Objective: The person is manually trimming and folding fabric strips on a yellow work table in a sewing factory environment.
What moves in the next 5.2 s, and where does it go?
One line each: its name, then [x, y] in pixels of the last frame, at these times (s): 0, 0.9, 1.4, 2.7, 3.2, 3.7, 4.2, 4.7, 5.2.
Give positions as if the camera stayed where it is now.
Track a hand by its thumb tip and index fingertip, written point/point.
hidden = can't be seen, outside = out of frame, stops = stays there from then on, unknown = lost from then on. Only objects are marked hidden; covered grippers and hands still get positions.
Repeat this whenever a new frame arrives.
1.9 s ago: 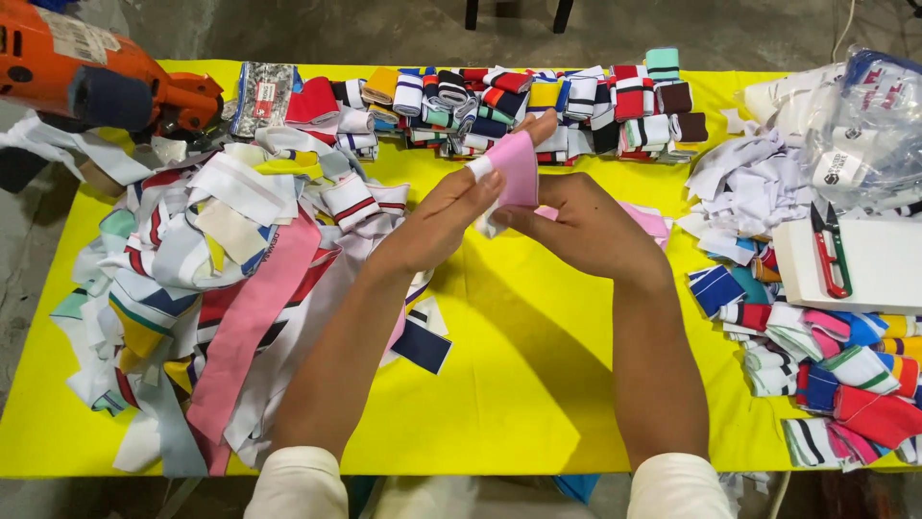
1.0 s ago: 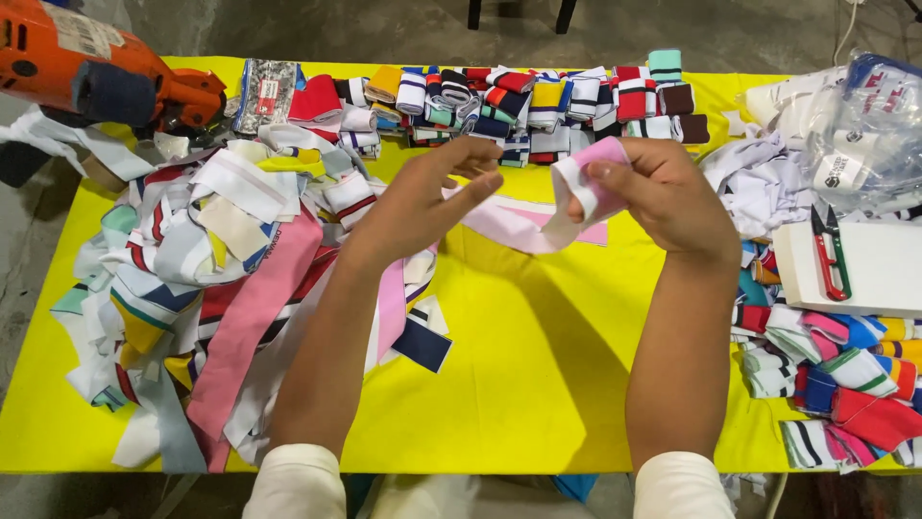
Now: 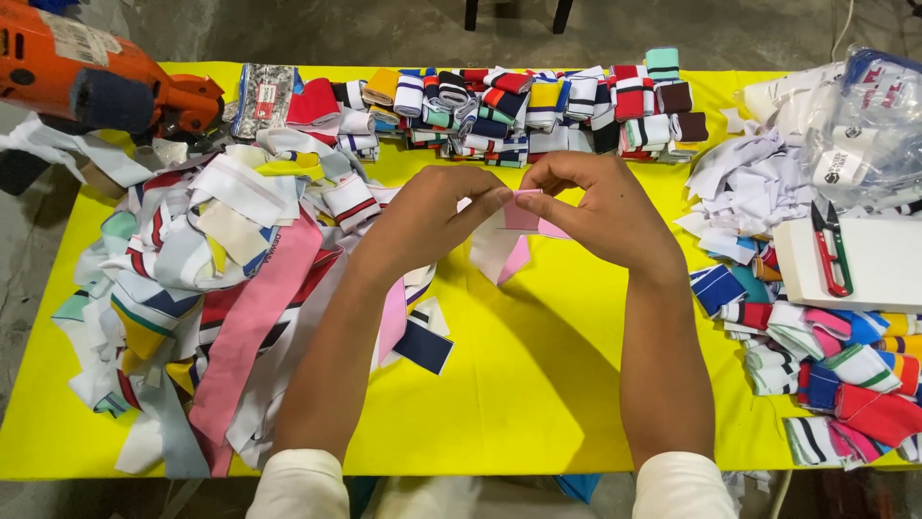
left hand: [503, 197]/[517, 190] [502, 197]/[513, 182] [500, 193]/[512, 186] [505, 181]/[514, 186] [503, 179]/[513, 174] [503, 182]/[511, 169] [504, 182]/[507, 164] [492, 175]/[507, 162] [502, 157]/[513, 150]
right hand: [521, 200]/[511, 192] [522, 193]/[510, 186] [523, 192]/[512, 189] [527, 187]/[513, 194] [522, 188]/[511, 182] [523, 190]/[510, 179] [529, 180]/[520, 162] [548, 175]/[530, 161] [557, 174]/[529, 168]

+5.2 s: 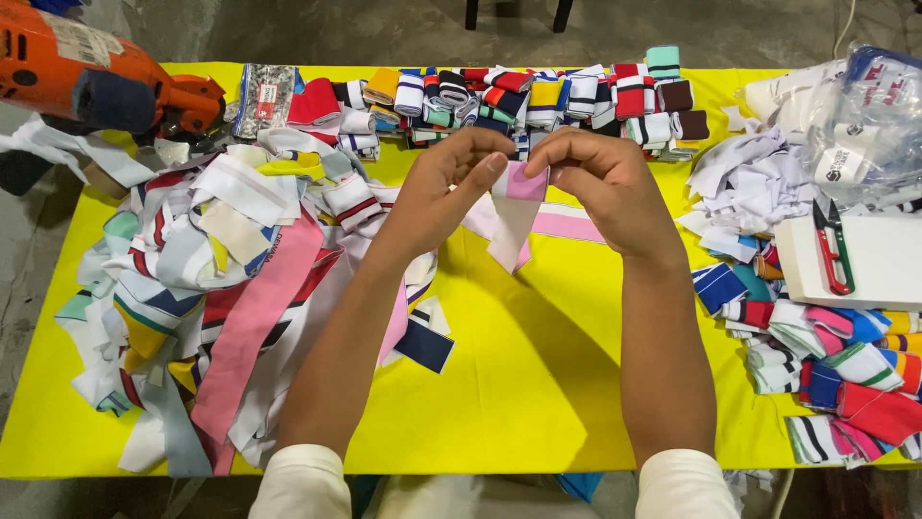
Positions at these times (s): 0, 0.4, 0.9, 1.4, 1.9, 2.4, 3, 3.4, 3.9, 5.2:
pink and white fabric strip: [517, 211] [506, 203] [509, 204] [511, 198] [514, 203] [516, 201] [539, 144] [546, 161] [578, 280] [542, 263]
left hand: [503, 155]/[514, 148] [502, 166]/[508, 156] [507, 174]/[508, 164] [505, 171]/[503, 148] [496, 189]/[507, 166] [500, 173]/[511, 119] [466, 168]/[460, 100] [441, 219]/[444, 153] [544, 240]/[531, 169] [503, 191]/[506, 185]
right hand: [558, 172]/[529, 166] [531, 170]/[522, 141] [525, 172]/[520, 163] [518, 170]/[510, 142] [537, 169]/[523, 155] [541, 164]/[528, 157] [663, 91]/[683, 83] [736, 89]/[752, 90] [655, 103]/[675, 86] [511, 196]/[508, 189]

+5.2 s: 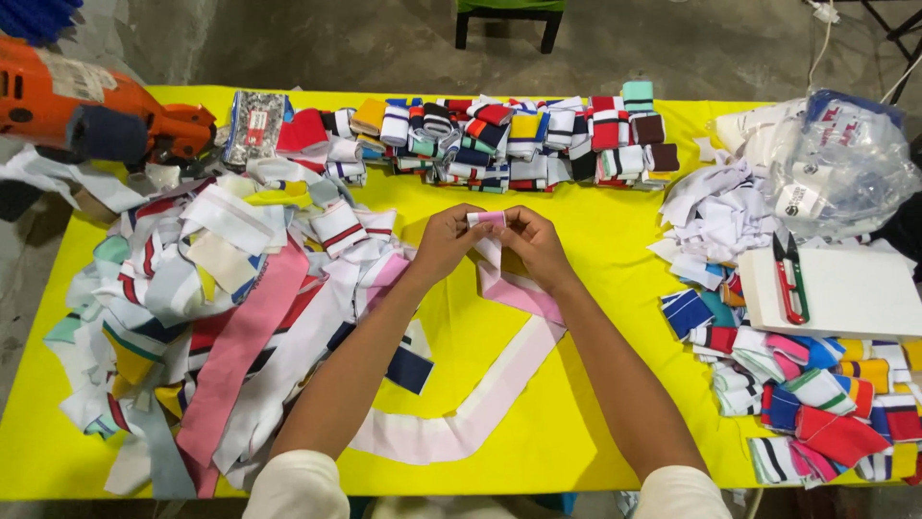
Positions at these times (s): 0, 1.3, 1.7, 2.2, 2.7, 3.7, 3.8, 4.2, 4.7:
right hand: [492, 231]/[490, 224] [482, 235]/[497, 199] [487, 231]/[497, 195] [501, 229]/[496, 226] [495, 235]/[488, 232] [501, 230]/[493, 221] stops

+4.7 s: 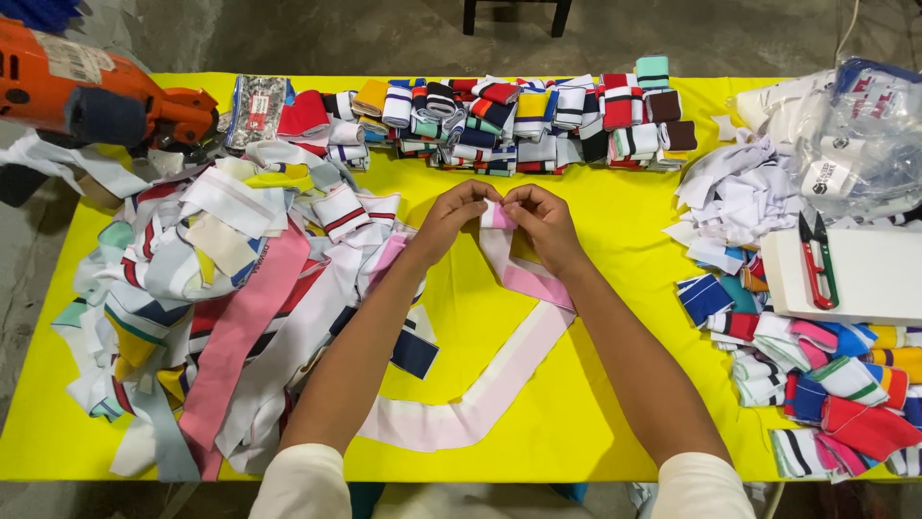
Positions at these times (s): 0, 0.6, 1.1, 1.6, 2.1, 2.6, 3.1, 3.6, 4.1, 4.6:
pink and white fabric strip: [530, 281] [535, 283] [529, 287] [534, 291] [543, 293] [543, 295] [542, 296] [540, 306] [535, 308] [531, 307]
right hand: [507, 213]/[499, 204] [502, 209]/[505, 188] [500, 210]/[509, 184] [496, 220]/[489, 216] [506, 217]/[500, 208] [511, 216]/[503, 207] [505, 218]/[509, 198] [502, 219]/[490, 215] stops

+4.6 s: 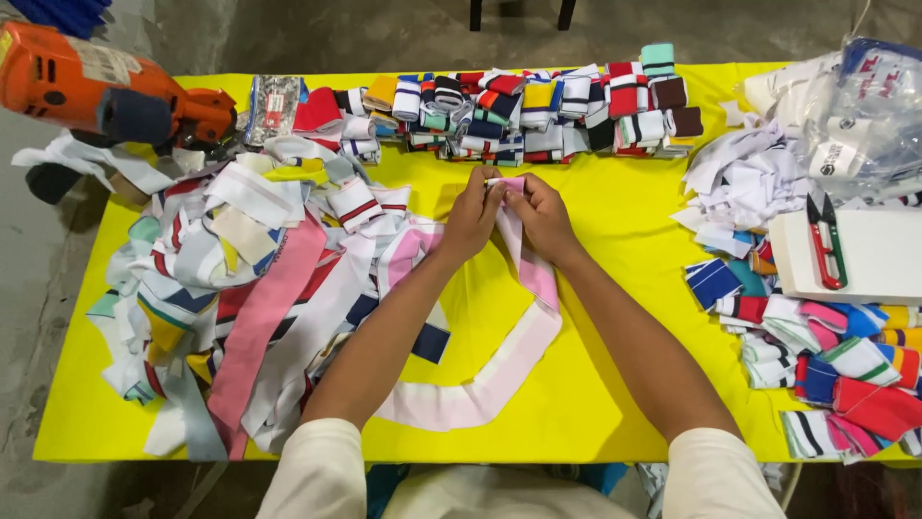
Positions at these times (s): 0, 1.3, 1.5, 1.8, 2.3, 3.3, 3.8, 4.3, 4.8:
pink and white fabric strip: [539, 285] [539, 288] [515, 270] [499, 252] [534, 274] stops
left hand: [499, 184]/[501, 181] [496, 183]/[500, 179] [504, 135]/[514, 133] [509, 131]/[501, 116] [507, 176]/[510, 168] [502, 187]/[505, 174] [491, 184]/[508, 183] [503, 183]/[510, 182] [504, 186]/[513, 183]
right hand: [509, 192]/[501, 194] [515, 190]/[505, 188] [518, 143]/[508, 134] [516, 119]/[510, 102] [521, 181]/[517, 163] [526, 187]/[523, 169] [530, 184]/[521, 179] [515, 189]/[517, 171] [523, 185]/[522, 179]

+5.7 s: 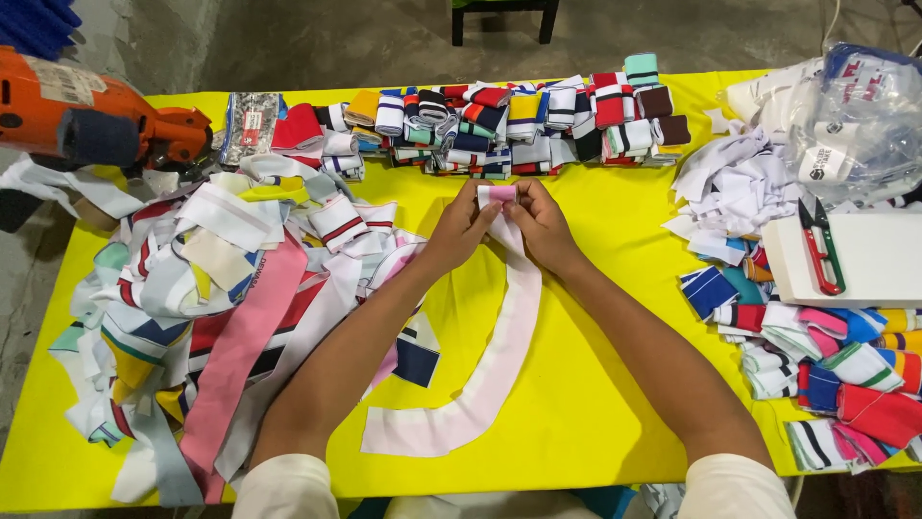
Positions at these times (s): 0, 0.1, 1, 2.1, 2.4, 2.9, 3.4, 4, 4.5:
pink and white fabric strip: [520, 300] [520, 300] [513, 304] [505, 304] [500, 308] [497, 307] [493, 307] [483, 315] [477, 315]
right hand: [510, 204]/[504, 193] [510, 205]/[505, 193] [520, 197]/[506, 196] [514, 194]/[502, 190] [498, 206]/[489, 205] [510, 198]/[502, 192] [506, 203]/[504, 188] [509, 206]/[502, 192] [521, 207]/[501, 195]

